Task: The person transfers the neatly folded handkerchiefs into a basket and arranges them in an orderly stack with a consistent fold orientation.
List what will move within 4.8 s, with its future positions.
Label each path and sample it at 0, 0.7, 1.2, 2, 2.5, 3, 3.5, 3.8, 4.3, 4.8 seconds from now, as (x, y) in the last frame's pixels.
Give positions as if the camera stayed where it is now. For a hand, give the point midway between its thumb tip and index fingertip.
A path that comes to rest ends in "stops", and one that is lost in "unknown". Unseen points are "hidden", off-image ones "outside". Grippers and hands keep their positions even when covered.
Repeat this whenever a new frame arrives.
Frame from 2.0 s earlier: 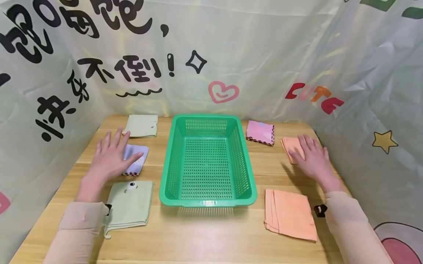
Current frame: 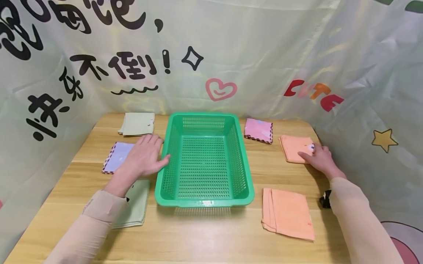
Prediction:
folded orange handkerchief: (297, 149) (297, 149) (297, 149) (294, 147) (292, 140) (274, 126) (225, 121) (205, 118) (192, 130) (195, 143)
right hand: (313, 149) (314, 146) (313, 144) (310, 144) (310, 134) (293, 119) (243, 110) (219, 106) (203, 122) (207, 135)

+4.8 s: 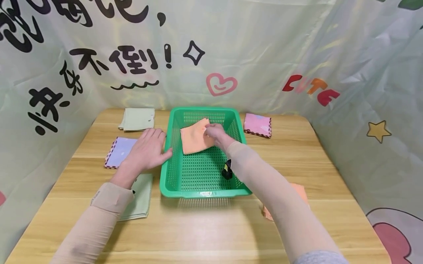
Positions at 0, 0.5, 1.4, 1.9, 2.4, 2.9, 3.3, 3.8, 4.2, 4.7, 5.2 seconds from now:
right hand: (208, 130) (205, 127) (198, 136) (197, 123) (228, 97) (271, 100) (275, 110) (273, 116) (271, 119) (270, 123) (268, 124)

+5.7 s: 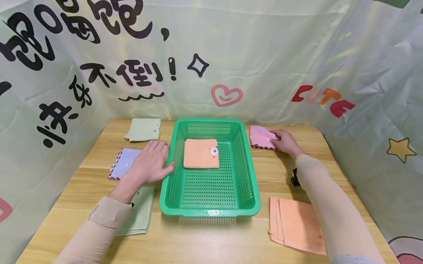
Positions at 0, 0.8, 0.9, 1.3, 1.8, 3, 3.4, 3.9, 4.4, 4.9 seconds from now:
pink handkerchief with checkered trim: (264, 137) (263, 136) (264, 136) (266, 133) (268, 129) (246, 117) (224, 119) (202, 116) (196, 133) (199, 145)
right hand: (274, 135) (275, 132) (276, 131) (278, 128) (281, 123) (261, 110) (238, 111) (215, 108) (208, 124) (209, 138)

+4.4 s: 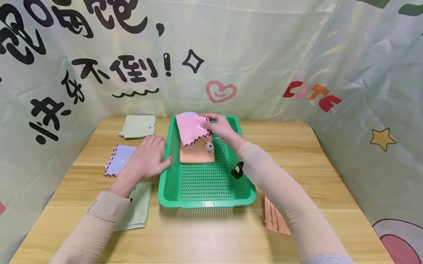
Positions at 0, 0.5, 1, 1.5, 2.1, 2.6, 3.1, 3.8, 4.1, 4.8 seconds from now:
pink handkerchief with checkered trim: (193, 128) (195, 140) (196, 141) stops
right hand: (204, 120) (204, 133) (208, 135) (208, 139) (207, 136) (211, 116) (234, 109) (260, 141) (270, 160) (279, 199)

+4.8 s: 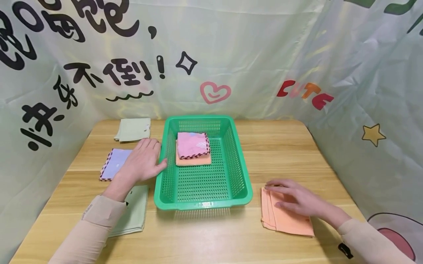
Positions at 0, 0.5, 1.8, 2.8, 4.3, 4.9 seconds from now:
folded orange handkerchief: (286, 213) (287, 212) (275, 187) (264, 141) (190, 133) (190, 141)
right hand: (275, 197) (273, 198) (282, 172) (278, 126) (201, 117) (198, 132)

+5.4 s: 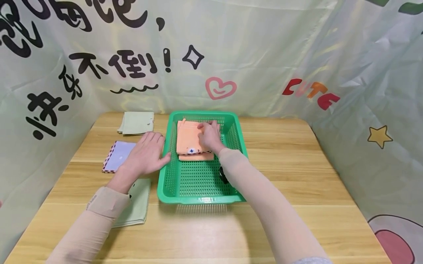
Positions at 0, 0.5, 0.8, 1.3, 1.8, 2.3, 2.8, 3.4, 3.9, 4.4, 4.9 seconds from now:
pale green handkerchief with loop: (135, 204) (135, 204) (135, 204) (135, 204) (135, 204) (135, 204) (135, 204) (135, 204) (133, 200) (136, 185) (142, 155)
left hand: (168, 149) (169, 149) (169, 150) (169, 150) (169, 147) (130, 147) (124, 177) (125, 191) (123, 185) (120, 173) (117, 143)
right hand: (201, 130) (206, 102) (236, 105) (248, 137) (245, 146) stops

